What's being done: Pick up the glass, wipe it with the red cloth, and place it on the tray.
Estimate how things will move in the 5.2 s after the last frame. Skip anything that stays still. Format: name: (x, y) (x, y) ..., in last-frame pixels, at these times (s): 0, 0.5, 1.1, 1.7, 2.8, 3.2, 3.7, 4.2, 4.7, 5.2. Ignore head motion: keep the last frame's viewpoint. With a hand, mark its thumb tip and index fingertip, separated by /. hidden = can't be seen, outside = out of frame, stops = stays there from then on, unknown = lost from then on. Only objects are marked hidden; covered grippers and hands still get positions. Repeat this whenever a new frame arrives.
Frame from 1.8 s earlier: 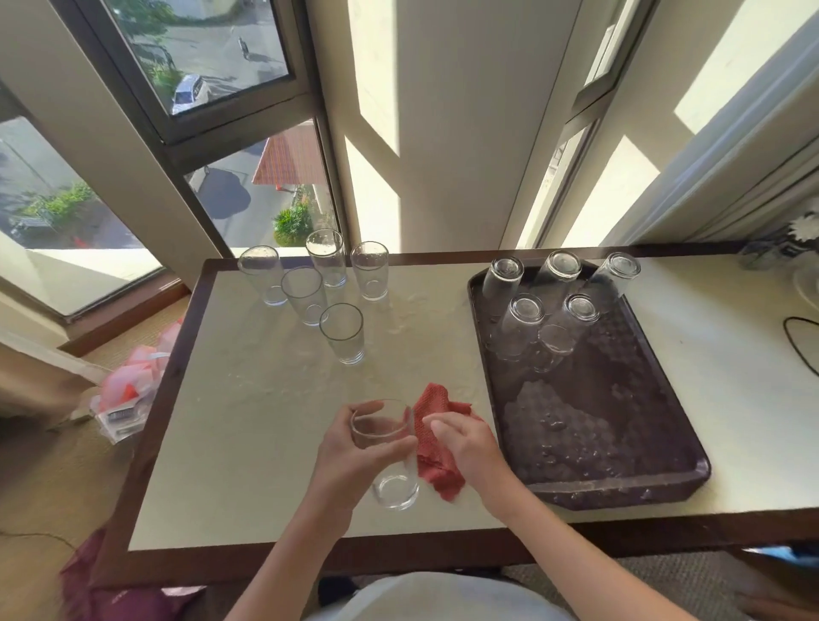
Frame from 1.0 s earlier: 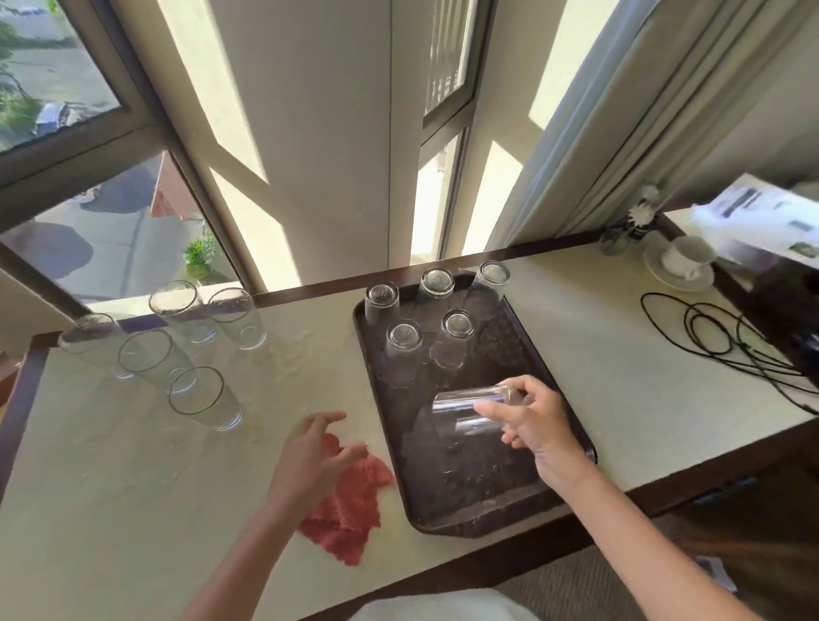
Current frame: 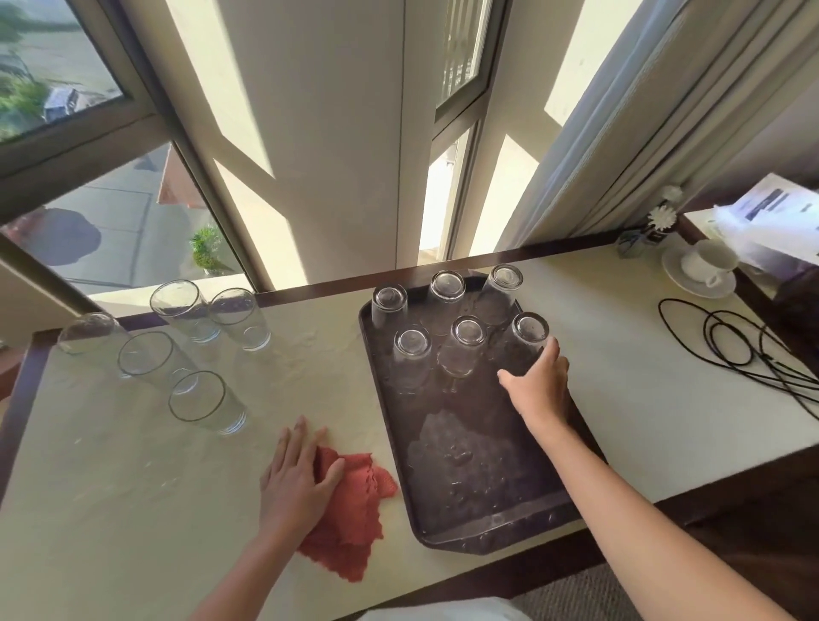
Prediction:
red cloth: (346, 510) (346, 510) (358, 459) (347, 445) (259, 487) (263, 491) (259, 497) (269, 462) (275, 462) (280, 458)
clear drinking glass: (209, 403) (209, 403) (209, 403) (207, 404) (159, 571) (161, 579) (165, 571) (184, 574) (176, 580) (164, 588)
left hand: (339, 456)/(324, 423) (244, 545)/(229, 512) (198, 605)/(184, 556) (244, 422)/(185, 392) (157, 534)/(213, 480) (163, 503)/(197, 467) (146, 509)/(181, 459) (171, 505)/(196, 462) (131, 529)/(168, 468) (154, 526)/(194, 474)
right hand: (500, 371)/(549, 339) (323, 512)/(341, 473) (315, 499)/(321, 477) (316, 422)/(298, 415) (106, 561)/(186, 422) (138, 545)/(187, 438) (162, 522)/(196, 423) (186, 490)/(197, 444) (206, 483)/(181, 480) (202, 505)/(198, 466)

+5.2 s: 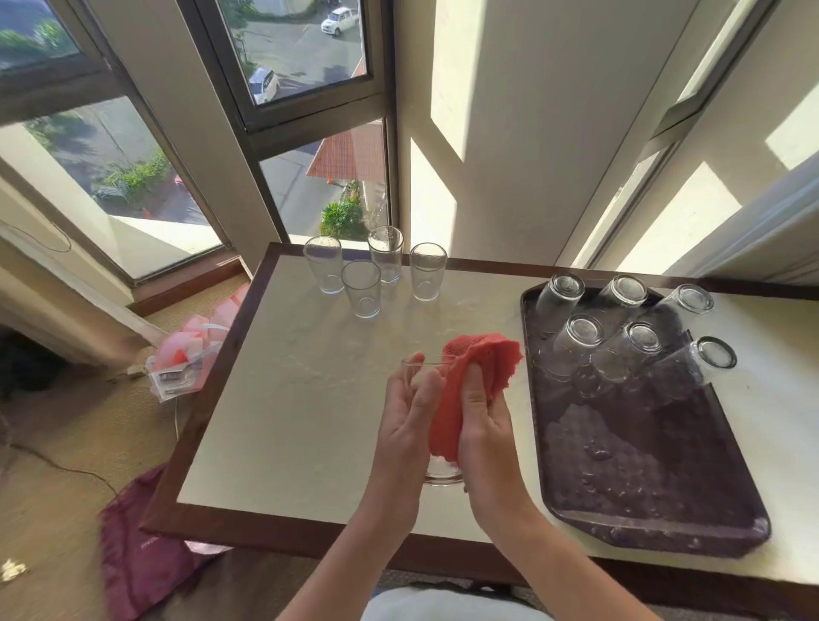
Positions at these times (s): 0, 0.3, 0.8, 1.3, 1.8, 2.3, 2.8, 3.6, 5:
red cloth: (468, 382) (469, 379) (462, 376) (467, 380) (456, 392) (460, 429) (445, 464) (459, 401) (460, 471)
clear drinking glass: (433, 420) (428, 418) (427, 419) (427, 422) (419, 420) (422, 416) (420, 393) (436, 449) (499, 420)
left hand: (438, 374)/(444, 356) (439, 376)/(428, 357) (426, 376)/(436, 364) (440, 364)/(436, 356) (414, 364)/(422, 348) (454, 401)/(410, 350) (464, 421)/(412, 345) (456, 484)/(456, 394) (517, 429)/(489, 389)
right hand: (467, 374)/(445, 353) (462, 373)/(447, 352) (465, 367)/(428, 365) (458, 378)/(435, 367) (441, 394)/(432, 366) (473, 376)/(428, 386) (469, 395)/(430, 414) (444, 401)/(423, 413) (531, 417)/(502, 416)

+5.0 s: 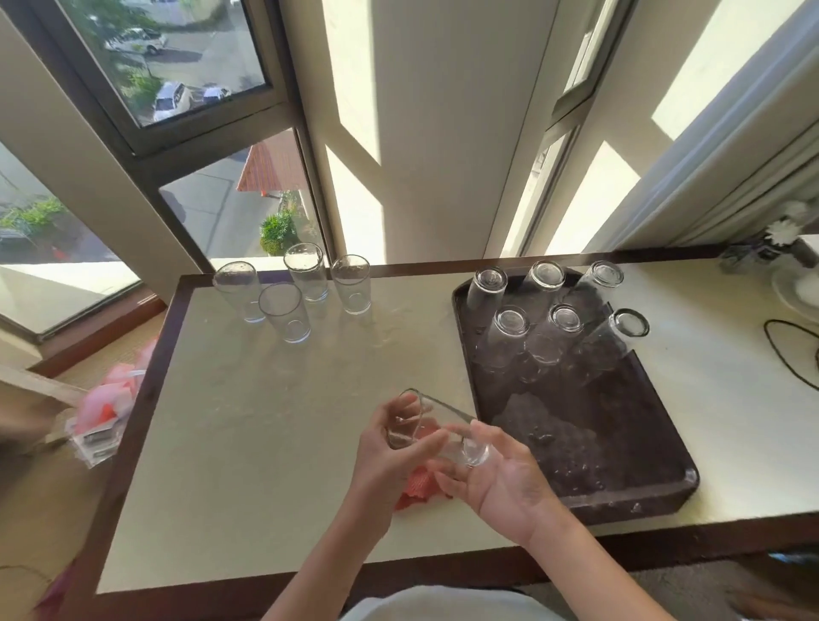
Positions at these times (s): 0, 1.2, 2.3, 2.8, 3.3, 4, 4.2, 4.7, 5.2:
red cloth: (420, 484) (420, 484) (413, 451) (389, 446) (421, 448) (428, 429) (421, 432) (418, 440) (437, 422)
clear drinking glass: (438, 430) (513, 376) stops
clear drinking glass: (287, 312) (287, 312) (292, 400) (345, 466) (373, 459) (376, 482) (381, 484) (362, 496) (345, 520)
left hand: (450, 441)/(422, 401) (325, 389)/(298, 366) (312, 396)/(285, 379) (346, 436)/(349, 406) (403, 461)/(365, 402) (399, 481)/(385, 426) (404, 492)/(377, 425) (381, 489)/(380, 438) (357, 518)/(376, 471)
right hand: (464, 425)/(439, 426) (456, 399)/(461, 369) (408, 419)/(395, 418) (383, 452)/(367, 409) (404, 418)/(367, 424) (447, 396)/(383, 410) (417, 418)/(381, 421) (427, 412)/(383, 423) (466, 393)/(424, 405)

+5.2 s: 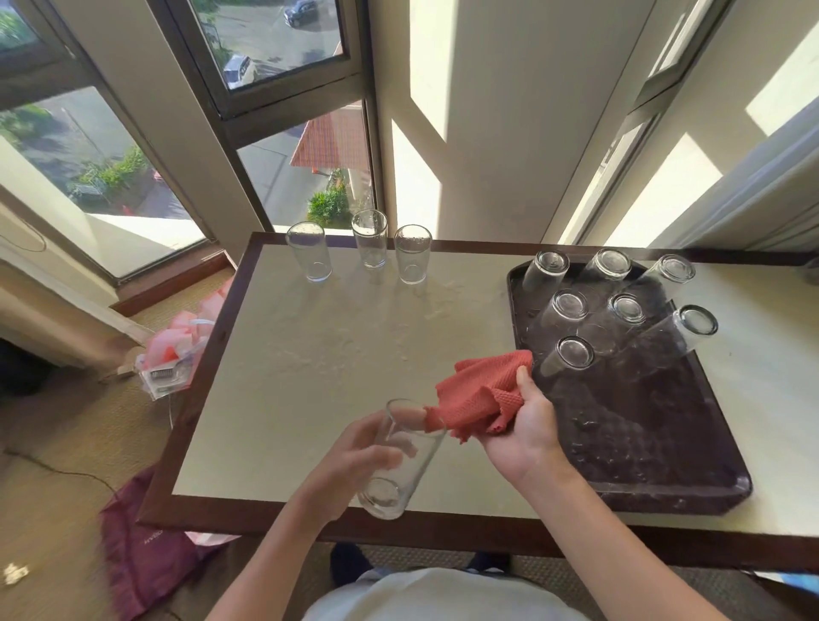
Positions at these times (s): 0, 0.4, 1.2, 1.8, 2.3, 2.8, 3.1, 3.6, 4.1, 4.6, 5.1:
red cloth: (481, 394) (469, 400) (425, 392) (452, 380) (457, 394) (469, 393) (463, 394) (459, 405) (463, 470) (460, 444) (429, 449)
clear drinking glass: (401, 458) (401, 395) (415, 406) (425, 405) (436, 417) (449, 418) (440, 410) (434, 404) (447, 402) (428, 439) (413, 446)
left hand: (412, 457)/(428, 422) (398, 374)/(414, 364) (408, 343)/(426, 355) (435, 356)/(424, 348) (450, 369)/(433, 355) (475, 378)/(448, 349) (462, 368)/(451, 352) (466, 370)/(451, 349) (488, 424)/(437, 353) (453, 473)/(453, 399) (432, 466)/(430, 404)
right hand: (520, 364)/(476, 371) (470, 386)/(464, 347) (412, 414)/(428, 350) (450, 357)/(438, 334) (470, 347)/(435, 351) (488, 351)/(453, 352) (465, 380)/(469, 341) (469, 364)/(450, 342) (480, 389)/(439, 397) (461, 400)/(448, 370) (425, 418)/(427, 379)

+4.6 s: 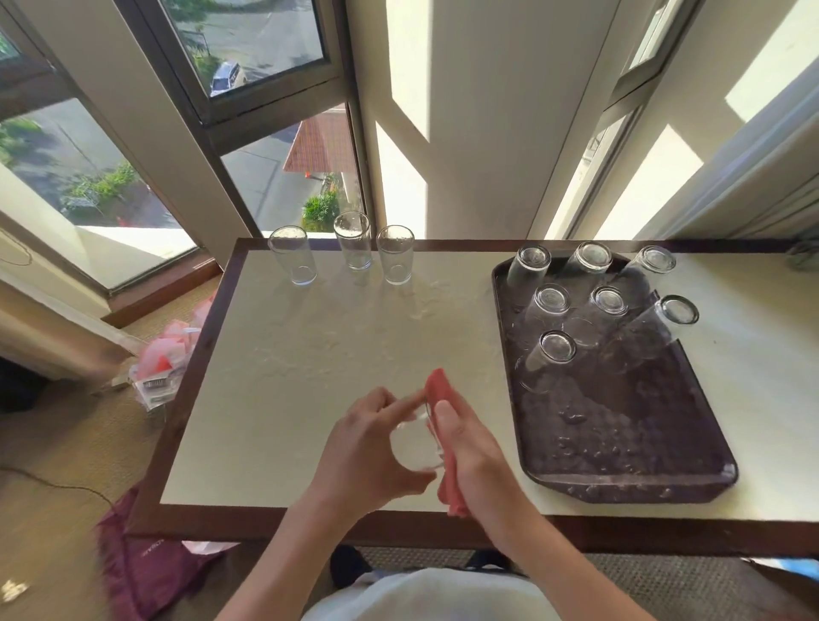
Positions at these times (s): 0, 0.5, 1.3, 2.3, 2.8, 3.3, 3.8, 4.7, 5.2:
red cloth: (445, 442) (417, 448) (451, 462) (444, 460) (444, 460) (444, 460) (459, 409) (461, 387) (462, 392)
clear drinking glass: (412, 438) (398, 446) (402, 437) (614, 375) (613, 361) stops
clear drinking glass: (395, 255) (395, 255) (395, 255) (395, 255) (395, 255) (395, 255) (395, 255) (400, 261) (413, 357)
left hand: (435, 471)/(433, 397) (414, 465)/(411, 403) (433, 448)/(400, 392) (410, 435)/(392, 392) (410, 436)/(391, 392) (384, 438)/(388, 399) (378, 416)/(379, 387) (417, 266)/(386, 252) (426, 341)/(414, 323)
right hand: (437, 397)/(426, 368) (403, 417)/(407, 378) (453, 433)/(444, 420) (605, 376)/(636, 352) (613, 362)/(647, 344) (411, 480)/(435, 419) (455, 373)/(442, 376) (468, 333)/(447, 340) (468, 339)/(441, 340)

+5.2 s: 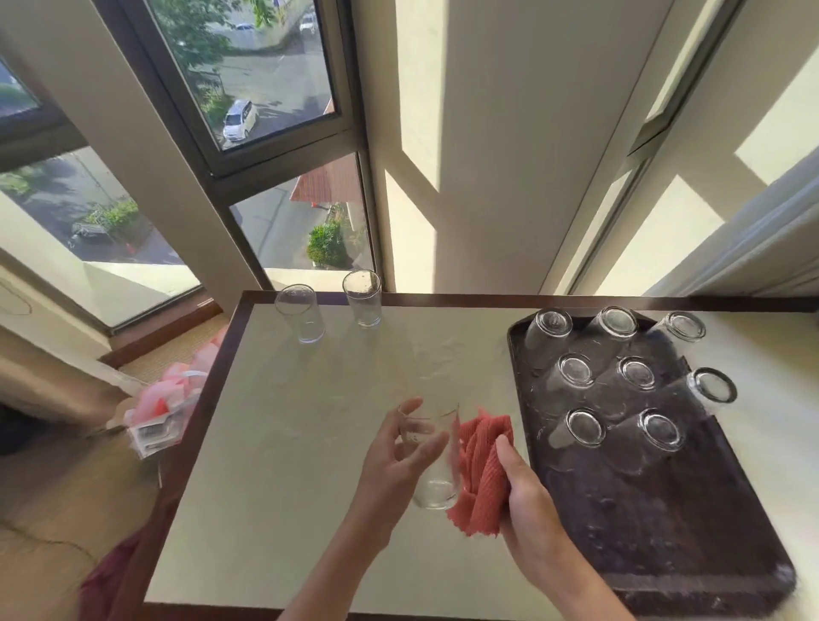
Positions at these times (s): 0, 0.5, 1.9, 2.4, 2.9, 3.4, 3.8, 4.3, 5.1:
red cloth: (481, 474) (471, 448) (473, 468) (466, 467) (465, 469) (461, 470) (463, 478) (473, 543) (451, 521)
clear drinking glass: (433, 455) (458, 505) (446, 507) (444, 513) (442, 525) (439, 528) (439, 527) (444, 495) (434, 538)
left hand: (448, 438)/(431, 407) (458, 461)/(441, 437) (477, 478)/(451, 436) (459, 473)/(454, 442) (480, 491)/(456, 463) (474, 495)/(451, 460) (491, 515)/(449, 461) (496, 534)/(443, 448) (472, 581)/(458, 496)
right hand: (492, 432)/(461, 428) (485, 428)/(445, 413) (490, 434)/(446, 427) (482, 436)/(444, 434) (484, 457)/(445, 453) (473, 457)/(438, 452) (472, 467)/(437, 462) (477, 482)/(447, 496) (453, 488)/(433, 463)

